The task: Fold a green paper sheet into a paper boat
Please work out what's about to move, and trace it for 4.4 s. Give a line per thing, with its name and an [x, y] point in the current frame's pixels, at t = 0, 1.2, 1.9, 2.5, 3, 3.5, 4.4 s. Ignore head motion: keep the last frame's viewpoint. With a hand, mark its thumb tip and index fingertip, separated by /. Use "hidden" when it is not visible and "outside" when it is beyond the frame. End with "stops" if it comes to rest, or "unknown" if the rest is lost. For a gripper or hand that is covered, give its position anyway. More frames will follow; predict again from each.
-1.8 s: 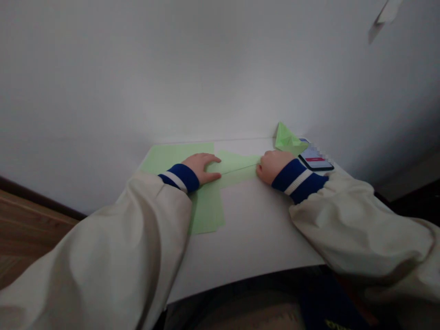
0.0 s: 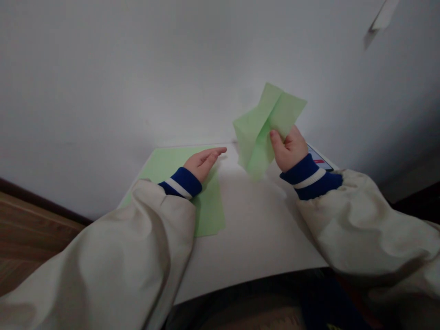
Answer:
green paper sheet folded into a hat shape: [263, 128] [230, 171] [240, 168] [240, 167] [239, 167] [238, 168] [236, 169]
right hand: [272, 132]/[264, 127] [250, 181]/[238, 171] [255, 177]/[251, 176] [273, 169]/[273, 171] [265, 175]/[259, 169] [251, 171]/[254, 174] [244, 176]/[245, 171]

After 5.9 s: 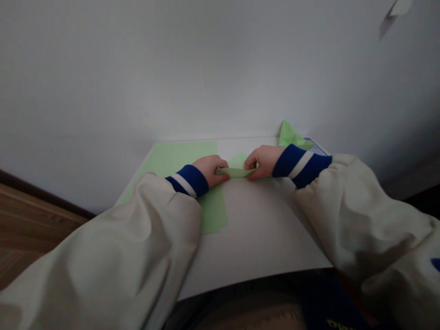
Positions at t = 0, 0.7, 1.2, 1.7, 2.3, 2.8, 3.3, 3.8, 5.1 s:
left hand: [229, 177]/[225, 175] [231, 170]/[222, 173] [222, 173]/[209, 176] [218, 174]/[202, 178] [213, 176]/[203, 172] [232, 174]/[223, 164] [231, 174]/[221, 169] [230, 174]/[221, 171] [228, 176]/[219, 173]
right hand: [250, 177]/[249, 175] [248, 170]/[251, 167] [248, 172]/[253, 168] [248, 172]/[253, 168] [248, 173]/[252, 168] [242, 171]/[242, 165] [257, 174]/[264, 172] [258, 172]/[268, 172] [260, 175]/[270, 172]

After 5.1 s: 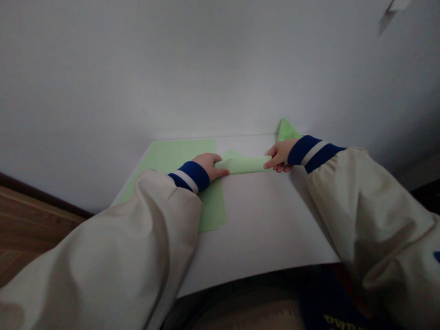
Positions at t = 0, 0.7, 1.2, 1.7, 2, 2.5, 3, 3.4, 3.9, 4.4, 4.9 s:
left hand: [229, 171]/[220, 169] [229, 170]/[220, 169] [229, 171]/[220, 169] [230, 171]/[222, 168] [231, 170]/[223, 169] [231, 164]/[220, 162] [228, 166]/[217, 159] [225, 174]/[216, 157] [230, 167]/[236, 158] [237, 167]/[232, 163] [229, 171]/[226, 150]
right hand: [262, 170]/[271, 167] [264, 172]/[276, 168] [265, 171]/[276, 168] [256, 173]/[269, 167] [246, 172]/[263, 168] [234, 171]/[249, 164] [233, 170]/[249, 164] [237, 173]/[253, 165] [231, 173]/[248, 163] [236, 170]/[250, 163] [244, 171]/[258, 166]

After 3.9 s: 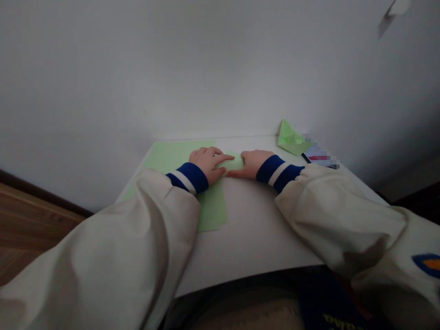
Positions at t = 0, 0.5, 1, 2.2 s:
left hand: [225, 169]/[231, 160] [232, 169]/[228, 165] [225, 173]/[223, 153] [199, 180]/[208, 167]
right hand: [226, 174]/[243, 165] [231, 171]/[245, 165] [239, 173]/[252, 167] [259, 173]/[265, 170]

